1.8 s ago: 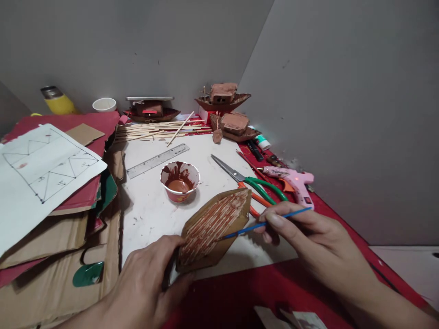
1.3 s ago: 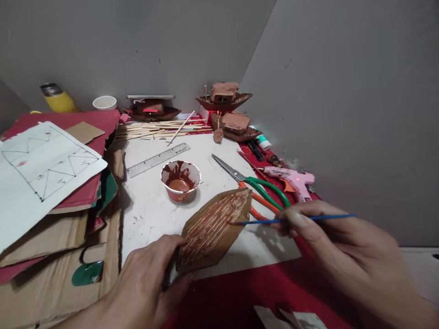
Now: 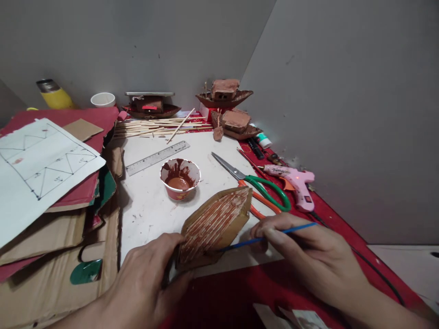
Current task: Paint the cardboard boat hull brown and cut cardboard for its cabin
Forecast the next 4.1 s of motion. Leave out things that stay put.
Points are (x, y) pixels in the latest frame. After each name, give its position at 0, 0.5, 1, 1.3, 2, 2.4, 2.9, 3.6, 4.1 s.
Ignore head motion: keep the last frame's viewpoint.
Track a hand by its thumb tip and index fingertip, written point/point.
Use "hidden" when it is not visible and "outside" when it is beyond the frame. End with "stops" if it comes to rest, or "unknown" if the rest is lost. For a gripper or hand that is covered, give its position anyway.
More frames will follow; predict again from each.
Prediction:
cardboard boat hull: (214, 227) (214, 227) (209, 220) stops
thin blue paintbrush: (261, 239) (259, 238) (267, 230) (277, 219) (285, 216) (288, 211) (285, 210) stops
left hand: (180, 267)/(187, 242) (180, 267)/(187, 242) (183, 266)/(190, 243) (185, 266)/(191, 244) (184, 264)/(192, 242) (183, 265)/(191, 244) (185, 267)/(193, 247) (188, 274)/(194, 249) (190, 271)/(194, 257)
right hand: (264, 227)/(257, 242) (260, 226)/(255, 242) (272, 220)/(265, 232) (276, 213)/(268, 218) (278, 214)/(270, 216) (282, 210)/(272, 213) (278, 209)/(270, 211) (275, 212)/(268, 216) (274, 216)/(267, 211)

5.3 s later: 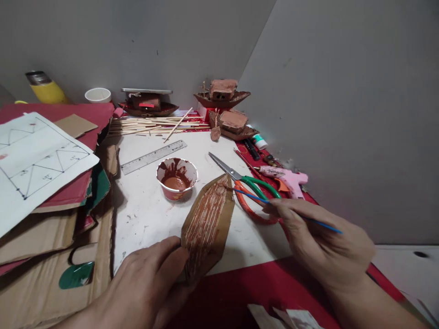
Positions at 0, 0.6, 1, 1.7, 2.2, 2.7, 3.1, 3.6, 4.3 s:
thin blue paintbrush: (281, 208) (287, 221) (289, 223) (285, 230) (283, 215) (279, 221) (281, 220) (282, 220) (261, 250)
right hand: (275, 211)/(269, 208) (279, 217)/(270, 220) (277, 224)/(269, 221) (275, 227)/(267, 234) (274, 217)/(266, 213) (271, 220)/(263, 219) (273, 219)/(264, 217) (273, 220)/(265, 218) (265, 246)/(251, 252)

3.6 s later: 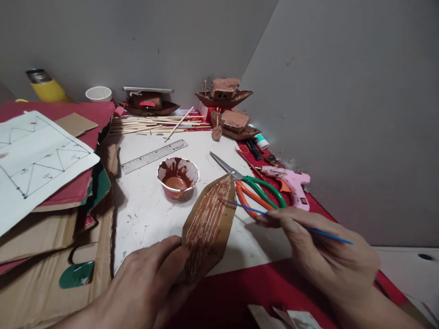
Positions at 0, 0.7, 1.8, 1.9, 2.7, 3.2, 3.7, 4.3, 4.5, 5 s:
thin blue paintbrush: (285, 221) (263, 251) (337, 208) (348, 202) (200, 171) (194, 176) (242, 165) (247, 215) (242, 213) (273, 203)
left hand: (182, 275)/(190, 261) (186, 277)/(194, 264) (182, 276)/(186, 267) (178, 273)/(183, 266) (173, 268)/(178, 262) (173, 268)/(178, 256) (174, 267)/(181, 246) (176, 263)/(180, 228) (175, 263)/(184, 228) (177, 264)/(181, 226)
right hand: (275, 221)/(267, 218) (267, 247)/(252, 253) unknown

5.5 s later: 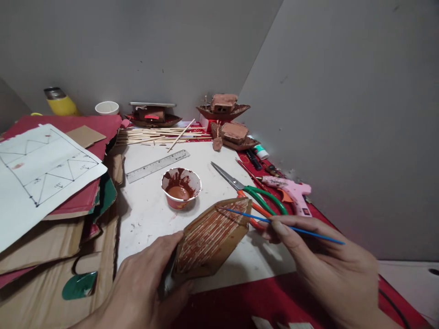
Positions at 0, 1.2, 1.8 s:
thin blue paintbrush: (280, 225) (256, 234) (263, 226)
left hand: (181, 276)/(184, 236) (176, 277)/(190, 250) (189, 283)/(192, 254)
right hand: (272, 225)/(269, 222) (253, 236)/(246, 233) (260, 231)/(252, 224)

